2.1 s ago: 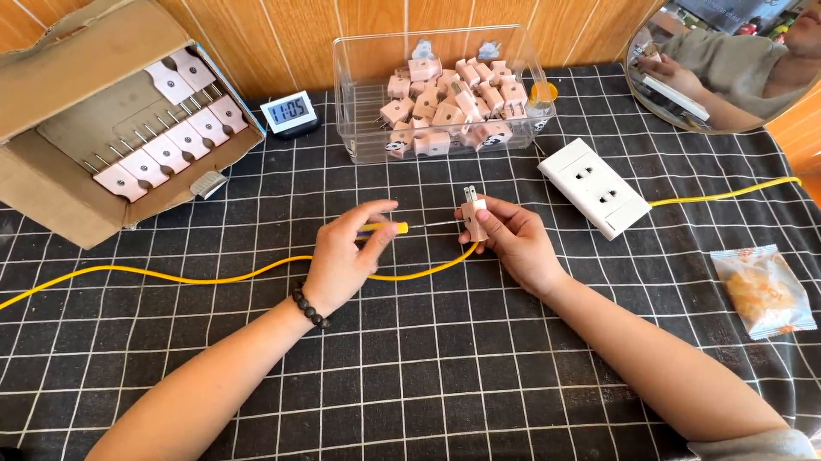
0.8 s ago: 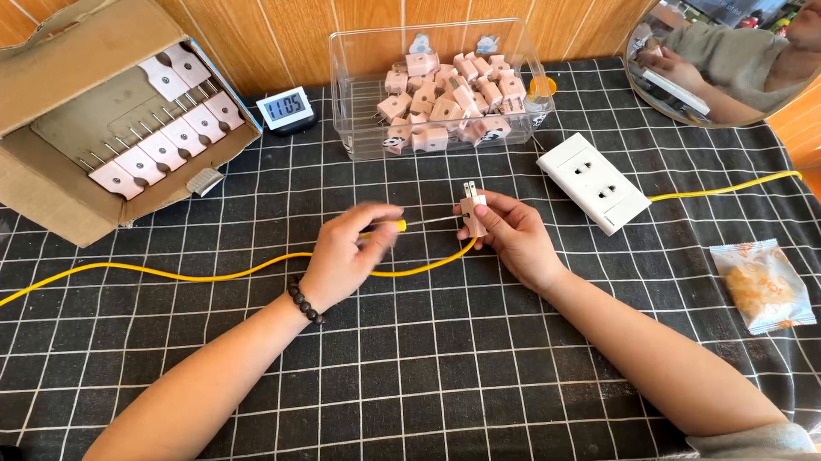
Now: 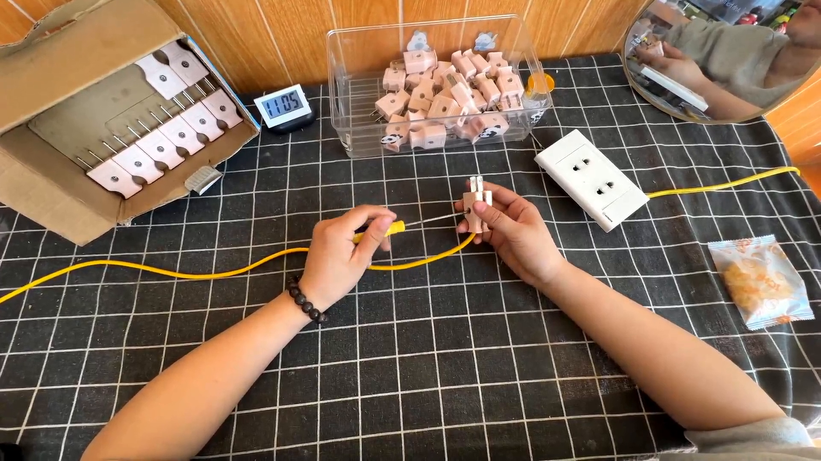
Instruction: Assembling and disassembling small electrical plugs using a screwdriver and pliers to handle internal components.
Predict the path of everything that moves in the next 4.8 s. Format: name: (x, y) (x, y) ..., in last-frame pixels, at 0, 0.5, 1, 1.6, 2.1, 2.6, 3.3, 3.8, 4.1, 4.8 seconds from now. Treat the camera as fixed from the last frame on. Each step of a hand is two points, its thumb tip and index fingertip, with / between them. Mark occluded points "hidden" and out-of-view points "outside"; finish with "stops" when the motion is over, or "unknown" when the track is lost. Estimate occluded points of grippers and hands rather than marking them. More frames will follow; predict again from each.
yellow-handled screwdriver: (400, 227) (401, 225) (405, 227) (423, 283) (421, 282) (419, 277) (425, 265) (408, 229) stops
pink plug base half: (484, 209) (499, 219) (501, 221) (501, 224) (521, 196) (515, 210) hidden hidden hidden hidden
pink plug cover half: (471, 213) (479, 215) (483, 216) (486, 209) (507, 183) (498, 194) stops
metal plug prong: (478, 186) (511, 199) (509, 204) (500, 202) (487, 199) (483, 194) (481, 212) stops
metal plug prong: (472, 186) (504, 195) (502, 200) (494, 202) hidden hidden (442, 223) stops
left hand: (385, 218)/(395, 218) (389, 219)/(395, 213) (394, 224)/(401, 219) (416, 278)/(417, 268) (419, 274)/(418, 266) (419, 269)/(417, 262) (422, 267)/(426, 242) (401, 237)/(412, 218) (397, 235)/(411, 218) (394, 228)/(408, 213)
right hand: (475, 202)/(466, 184) (477, 197)/(476, 199) (476, 209)/(472, 200) (478, 206)/(465, 196) (497, 184)/(503, 173) (492, 198)/(486, 186) (487, 201)/(472, 200) (488, 204)/(477, 201) (487, 202)/(478, 198) (480, 205)/(476, 202)

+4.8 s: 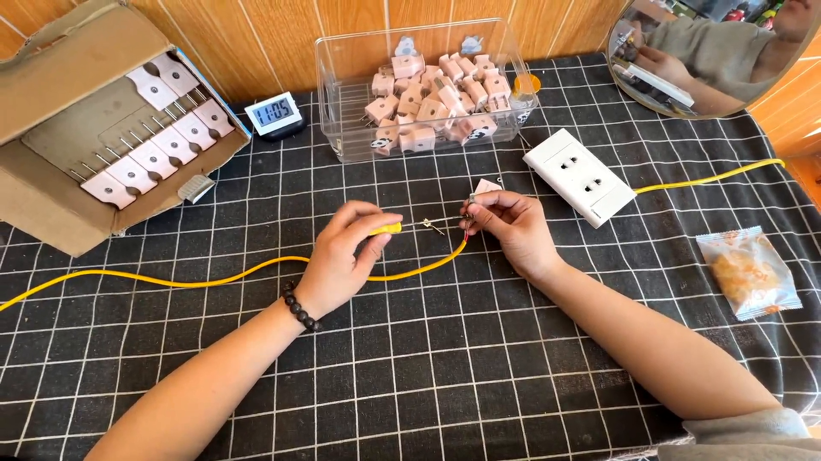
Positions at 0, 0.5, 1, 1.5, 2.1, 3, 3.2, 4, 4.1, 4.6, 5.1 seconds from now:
yellow-handled screwdriver: (398, 228) (404, 234) (398, 229) (401, 226) (414, 265) (416, 321) (416, 318) (413, 313) (410, 306) (399, 286) (401, 288)
yellow cable with stripped end: (236, 278) (233, 278) (234, 277) (236, 274) (234, 275) (210, 233) stops
pink plug base half: hidden hidden hidden hidden hidden (516, 207) (516, 207) (511, 198) (502, 223) (486, 235) (490, 230)
pink plug cover half: (488, 188) (488, 188) (488, 188) (488, 188) (488, 188) (488, 188) (488, 188) (489, 180) (483, 177) (475, 203) (480, 165)
metal plug prong: (470, 211) (471, 209) (470, 210) (472, 207) (477, 207) (436, 293) (434, 289) (438, 283) (437, 278) (428, 258) (430, 260)
left hand: (384, 230)/(398, 215) (388, 236)/(405, 223) (390, 229)/(391, 201) (392, 232)/(399, 204) (414, 270)/(415, 251) (425, 292)/(435, 283) (420, 286)/(430, 281) (424, 282)/(429, 279) (424, 274)/(432, 271) (415, 257)/(424, 252) (417, 260)/(426, 254)
right hand: (469, 206)/(465, 203) (472, 201)/(468, 197) (470, 204)/(466, 200) (471, 203)/(467, 199) (475, 199)/(469, 197) (434, 291)/(424, 285) (442, 289)/(430, 278) (492, 191)/(494, 171) (489, 189)/(488, 173) (476, 215)/(470, 202) (482, 243)/(487, 219)

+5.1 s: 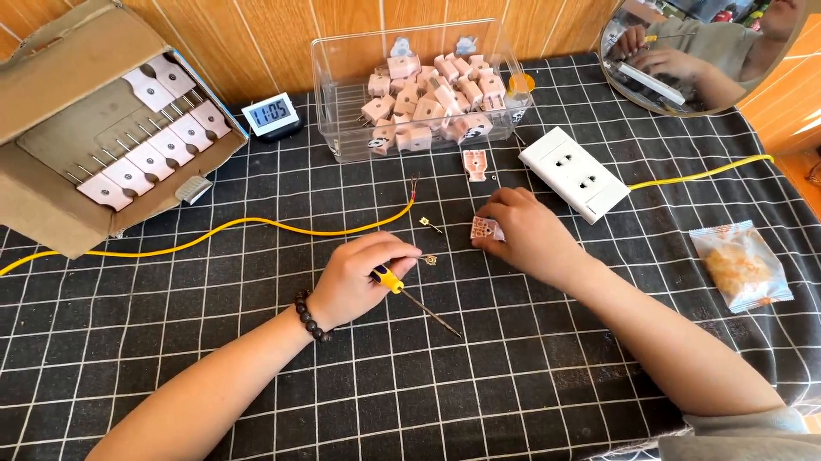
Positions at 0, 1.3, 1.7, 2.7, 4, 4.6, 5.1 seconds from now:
yellow-handled screwdriver: (399, 287) (403, 281) (403, 276) (406, 269) (405, 229) (418, 240) (409, 233)
pink plug base half: (486, 229) (445, 263) (445, 262) (440, 265) (481, 206) stops
metal plug prong: (427, 259) (433, 263) (431, 263) (427, 257) (477, 191) (473, 192) (469, 194)
left hand: (414, 259)/(422, 253) (423, 262)/(434, 255) (422, 260)/(432, 252) (416, 259)/(425, 247) (405, 247)/(402, 214) (408, 251)/(416, 233) (402, 242)/(408, 225)
right hand: (478, 242)/(482, 219) (428, 270)/(428, 274) (425, 272)/(427, 276) (428, 268)/(439, 285) (477, 204)/(463, 201) (471, 203)/(464, 193) (471, 206)/(465, 193)

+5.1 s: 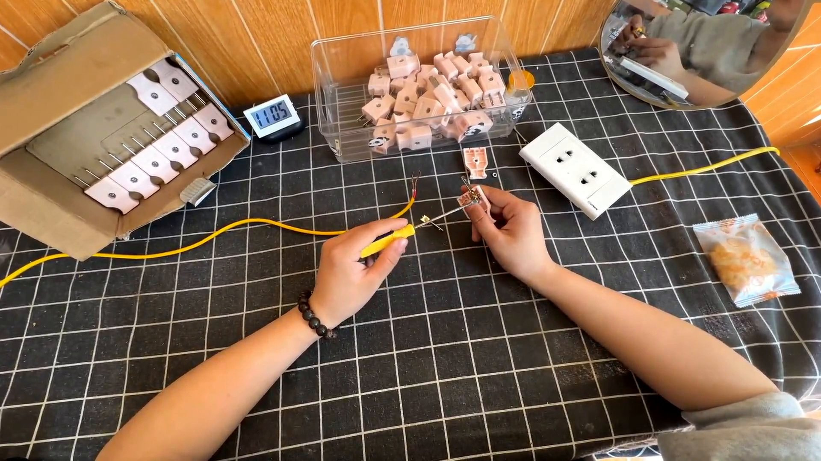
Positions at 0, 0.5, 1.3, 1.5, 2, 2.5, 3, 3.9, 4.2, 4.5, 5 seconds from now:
left hand: (403, 240)/(408, 222) (399, 237)/(404, 220) (399, 236)/(405, 225) (398, 238)/(404, 228) (397, 236)/(407, 221) (397, 237)/(402, 226) (396, 239)/(409, 229) (399, 246)/(414, 242) (398, 243)/(411, 235) (390, 243)/(413, 242) (390, 242)/(413, 242)
right hand: (471, 204)/(465, 190) (469, 205)/(464, 190) (469, 206)/(465, 192) (469, 207)/(466, 191) (470, 213)/(468, 198) stops

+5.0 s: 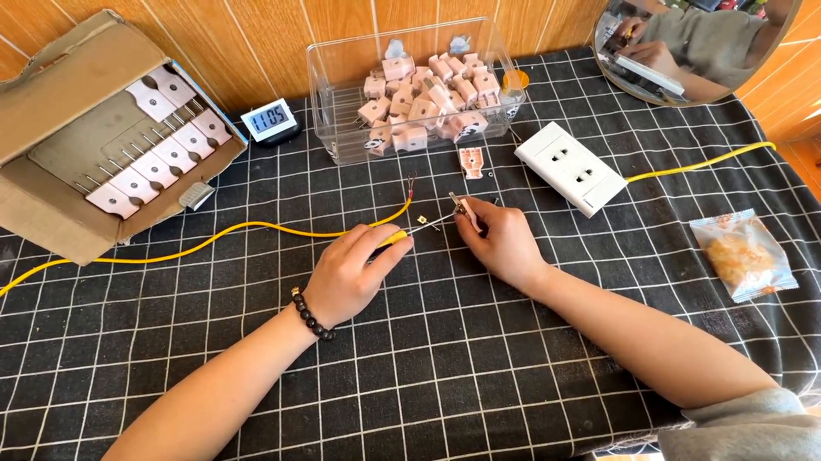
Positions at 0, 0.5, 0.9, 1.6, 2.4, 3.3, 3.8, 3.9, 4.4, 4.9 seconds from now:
yellow-handled screwdriver: (402, 236) (390, 225) stops
pink plug base half: (468, 214) (462, 213) (455, 222) (456, 223) (449, 229) (441, 242) (438, 254) stops
metal plug prong: (455, 202) (459, 195) (452, 202) (451, 203) (448, 208) (433, 223) (424, 237) stops
metal plug prong: (427, 223) (427, 223) (422, 231) (426, 257) (418, 286) (410, 253) (414, 251) (416, 251) (420, 256) (420, 257)
left hand: (385, 243)/(408, 243) (380, 235)/(392, 223) (389, 244)/(397, 231) (404, 259)/(411, 258) (408, 272)/(419, 274) (405, 249)/(414, 245) (406, 255)/(418, 247) (404, 252)/(418, 246) (406, 253)/(419, 253) (408, 252)/(418, 256)
right hand: (462, 216)/(460, 204) (460, 201)/(441, 211) (452, 210)/(433, 219) (452, 212)/(436, 230) (444, 219)/(434, 235) (436, 232)/(428, 252) (432, 244)/(431, 270) (431, 245)/(431, 271) (430, 246)/(428, 271) (428, 256)/(428, 274)

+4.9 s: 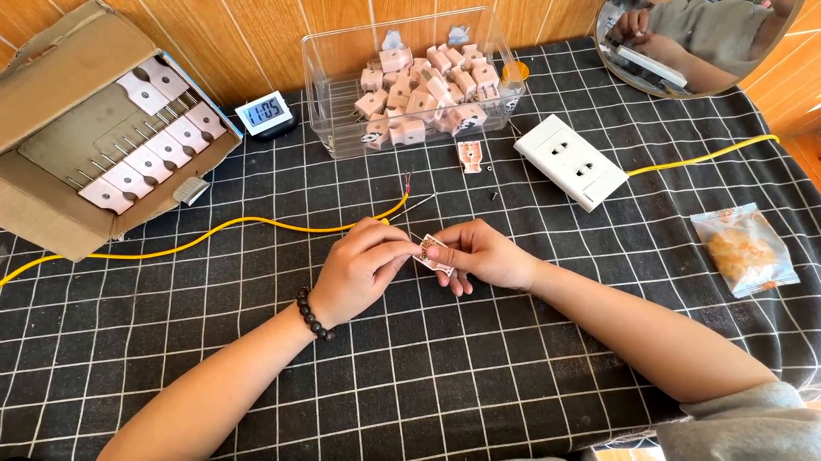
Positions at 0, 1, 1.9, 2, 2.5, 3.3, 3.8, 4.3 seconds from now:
pink plug base half: (435, 255) (476, 194) (475, 193) (474, 193) (469, 196) (466, 198) (463, 203) (468, 195)
metal plug prong: (421, 237) (479, 176) (479, 176) (478, 176) (469, 180) (466, 183) (459, 188) (462, 180)
metal plug prong: (418, 252) (467, 178) (467, 177) (466, 177) (459, 181) (457, 184) (452, 189) (456, 183)
left hand: (407, 247)/(416, 251) (377, 234)/(383, 215) (391, 229)/(391, 207) (390, 229)/(389, 209) (382, 227)/(383, 210) (387, 234)/(392, 222) (389, 237)/(395, 227) (391, 238)/(399, 224)
right hand: (426, 251)/(427, 269) (472, 186)/(460, 191) (471, 186)/(461, 189) (469, 187)/(461, 189) (463, 197)/(460, 186) (460, 201)/(457, 190) (458, 208)/(457, 194) (462, 200)/(460, 191)

